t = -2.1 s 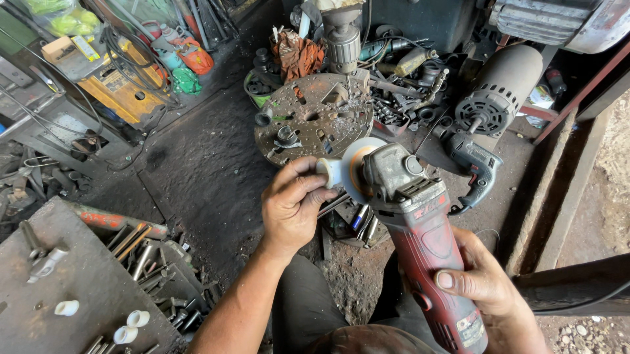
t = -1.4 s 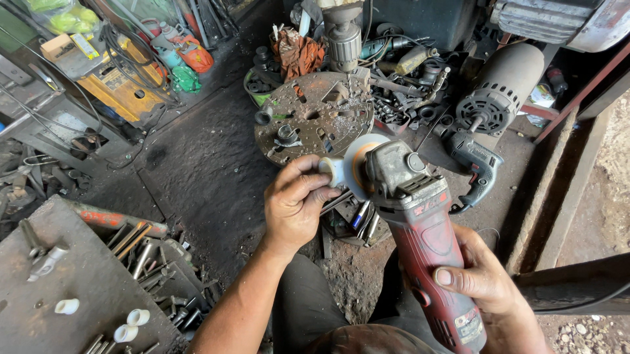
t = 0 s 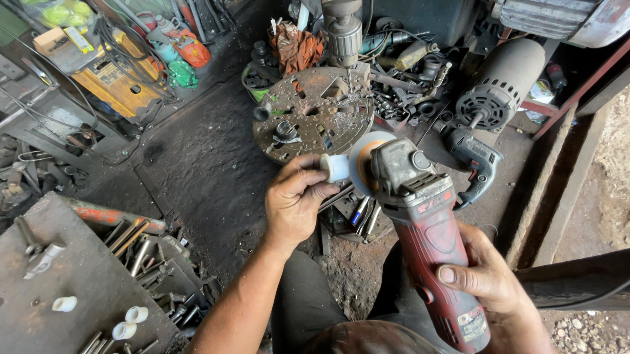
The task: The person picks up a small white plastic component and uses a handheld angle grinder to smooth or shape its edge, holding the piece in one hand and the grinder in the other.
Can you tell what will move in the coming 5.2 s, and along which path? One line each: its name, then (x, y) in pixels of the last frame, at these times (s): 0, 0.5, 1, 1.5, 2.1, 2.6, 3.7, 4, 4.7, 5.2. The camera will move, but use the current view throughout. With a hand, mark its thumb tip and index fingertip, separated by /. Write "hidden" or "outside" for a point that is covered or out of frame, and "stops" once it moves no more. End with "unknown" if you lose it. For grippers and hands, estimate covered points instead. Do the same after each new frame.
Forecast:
white plastic bushing: (335, 167) (333, 168) (332, 168) (331, 164) (332, 166) (334, 165) (326, 161) (317, 158) (320, 160) (328, 164)
red angle grinder: (428, 236) (421, 234) (422, 232) (428, 237) (428, 232) (424, 233) (425, 224) (428, 223) (430, 229) (422, 232)
left hand: (335, 188)/(328, 176) (339, 187)/(330, 176) (335, 190)/(328, 177) (334, 185)/(327, 175) (334, 189)/(325, 176) (338, 184)/(329, 174) (323, 179)/(320, 165) (304, 161)/(314, 157) (320, 183)/(318, 163) (327, 182)/(322, 175)
right hand: (443, 274)/(417, 248) (436, 274)/(408, 242) (437, 269)/(414, 245) (443, 276)/(420, 255) (441, 270)/(419, 246) (439, 268)/(414, 248) (437, 256)/(412, 237) (441, 253)/(420, 235) (443, 260)/(423, 246) (434, 270)/(413, 253)

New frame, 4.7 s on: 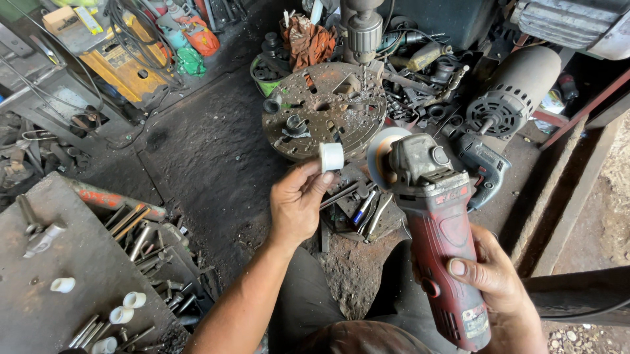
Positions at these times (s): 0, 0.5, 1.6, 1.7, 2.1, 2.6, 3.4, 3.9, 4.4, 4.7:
white plastic bushing: (332, 156) (339, 162) (346, 164) (346, 164) (345, 163) (341, 165) (341, 166) (339, 166) (381, 263) (416, 294)
red angle grinder: (441, 234) (435, 236) (434, 232) (433, 232) (435, 233) (438, 233) (437, 233) (433, 227) (437, 180) (425, 188)
left hand: (331, 180)/(330, 159) (337, 179)/(333, 172) (346, 182)/(344, 173) (348, 183)/(345, 174) (346, 183)/(343, 174) (340, 183)/(336, 174) (340, 182)/(335, 175) (340, 184)/(337, 172) (380, 276)/(384, 255) (403, 290)/(406, 285)
right hand: (454, 266)/(432, 251) (446, 276)/(422, 257) (444, 267)/(421, 246) (444, 268)/(420, 242) (446, 270)/(420, 246) (449, 267)/(427, 248) (447, 269)/(423, 246) (441, 262)/(421, 246) (444, 183)/(425, 189) (431, 183)/(413, 192)

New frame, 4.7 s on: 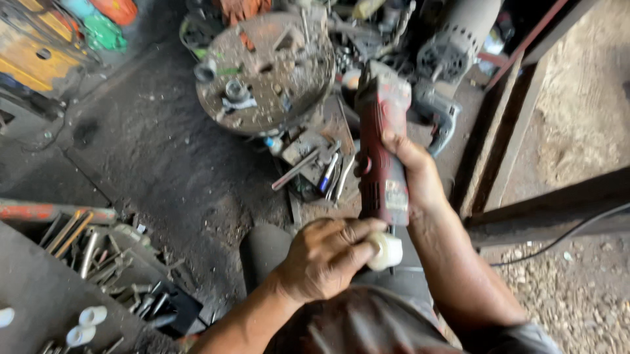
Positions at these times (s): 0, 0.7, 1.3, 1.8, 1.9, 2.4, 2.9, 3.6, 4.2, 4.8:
white plastic bushing: (384, 252) (315, 213) (288, 243) (295, 226) (300, 208) (315, 141) (313, 163) (278, 233) (296, 225) (371, 182)
red angle grinder: (382, 141) (416, 150) (389, 55) (392, 58) (386, 59) (383, 57) (382, 69) stops
left hand: (371, 250)/(373, 245) (321, 228)/(322, 212) (278, 251)/(282, 242) (298, 233)/(295, 225) (303, 216)/(301, 207) (316, 152)/(324, 146) (299, 172)/(307, 162) (267, 241)/(271, 238) (280, 210)/(287, 224) (248, 97)/(231, 85)
right hand: (387, 135)/(370, 147) (428, 157)/(398, 155) (383, 89)/(396, 50) (384, 90)/(387, 62) (378, 94)/(382, 64) (373, 86)/(389, 62) (315, 182)/(308, 150) (283, 237)/(269, 221) (292, 242)/(293, 213) (378, 196)/(386, 176)

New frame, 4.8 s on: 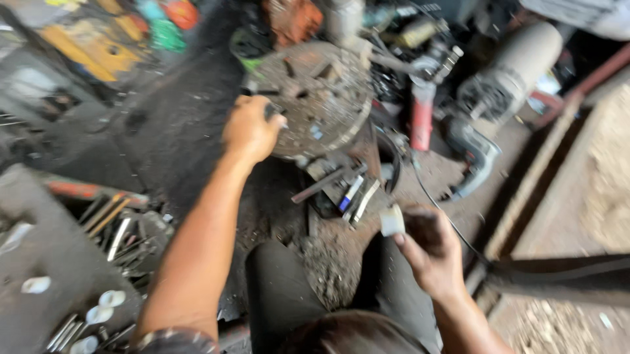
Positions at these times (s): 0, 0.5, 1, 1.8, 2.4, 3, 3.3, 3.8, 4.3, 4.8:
white plastic bushing: (392, 221) (375, 206) (363, 205) (360, 184) (347, 159) (353, 161) (356, 165) (357, 167) (358, 170) (351, 170)
dark metal collar bracket: (272, 113) (342, 213) (344, 216) (361, 199) (357, 165) (360, 165) (362, 167) (363, 170) (363, 171) (369, 169)
left hand: (283, 120)/(269, 107) (346, 229)/(337, 196) (352, 231)/(337, 201) (356, 228)/(319, 163) (346, 188)/(339, 148) (347, 188)/(341, 154) (347, 193)/(342, 161) (349, 192)/(345, 163) (349, 194)/(345, 168) (346, 187)/(338, 147)
right hand: (397, 237)/(408, 218) (381, 217)/(383, 213) (367, 216)/(368, 209) (365, 216)/(364, 166) (351, 188)/(354, 142) (354, 190)/(359, 149) (357, 191)/(361, 156) (357, 193)/(362, 161) (354, 186)/(357, 156) (355, 199)/(364, 166)

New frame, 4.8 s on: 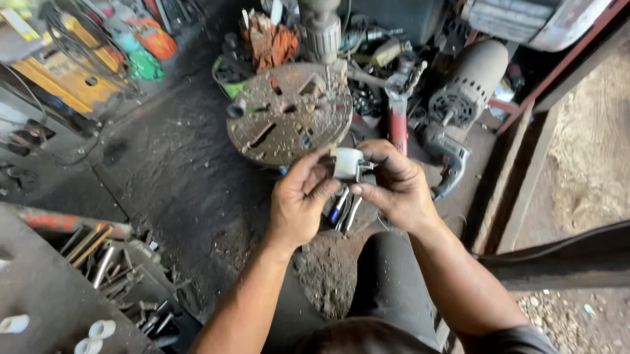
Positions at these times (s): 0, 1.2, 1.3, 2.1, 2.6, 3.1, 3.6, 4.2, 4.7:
white plastic bushing: (345, 163) (316, 176) (317, 176) (332, 180) (333, 179) (330, 178) (339, 139) (278, 134) (285, 131)
dark metal collar bracket: (358, 169) (322, 190) (322, 190) (321, 181) (322, 177) (322, 171) (331, 139) (278, 142) (286, 139)
left hand: (343, 179)/(333, 144) (306, 191)/(321, 177) (308, 190)/(326, 177) (333, 197)/(313, 167) (334, 198)/(311, 169) (332, 196)/(310, 168) (317, 206)/(298, 180) (288, 144)/(262, 120) (310, 139)/(276, 106)
right hand: (352, 189)/(357, 158) (328, 205)/(339, 166) (330, 204)/(341, 163) (339, 193)/(334, 166) (347, 183)/(338, 167) (345, 184)/(336, 163) (332, 150)/(334, 122) (341, 142)/(348, 114) (347, 221)/(364, 205)

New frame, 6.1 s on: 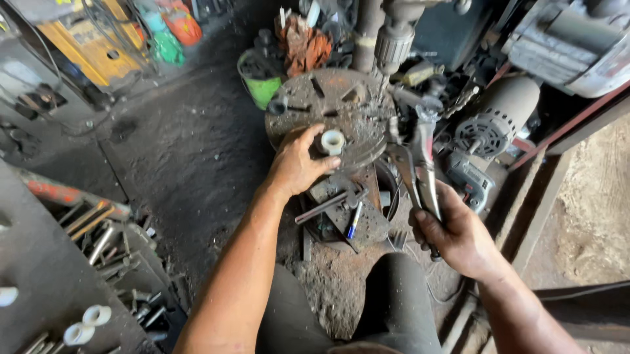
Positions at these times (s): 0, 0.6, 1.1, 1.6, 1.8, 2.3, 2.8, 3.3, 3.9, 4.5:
silver locking pliers: (415, 172) (363, 140) (342, 113) (343, 109) (333, 135) (341, 112) (333, 141) (337, 127) (333, 136) (345, 121)
left hand: (339, 163)/(322, 128) (342, 150)/(320, 128) (340, 152)/(321, 132) (341, 148)/(322, 131) (342, 149)/(322, 132) stops
right hand: (419, 213)/(416, 193) (380, 170)/(376, 135) (367, 153)/(360, 116) (362, 160)/(364, 121) (353, 170)/(348, 142) (356, 164)/(357, 123) (356, 177)/(352, 141) (356, 167)/(351, 141) (355, 169)/(350, 145) (365, 162)/(359, 139)

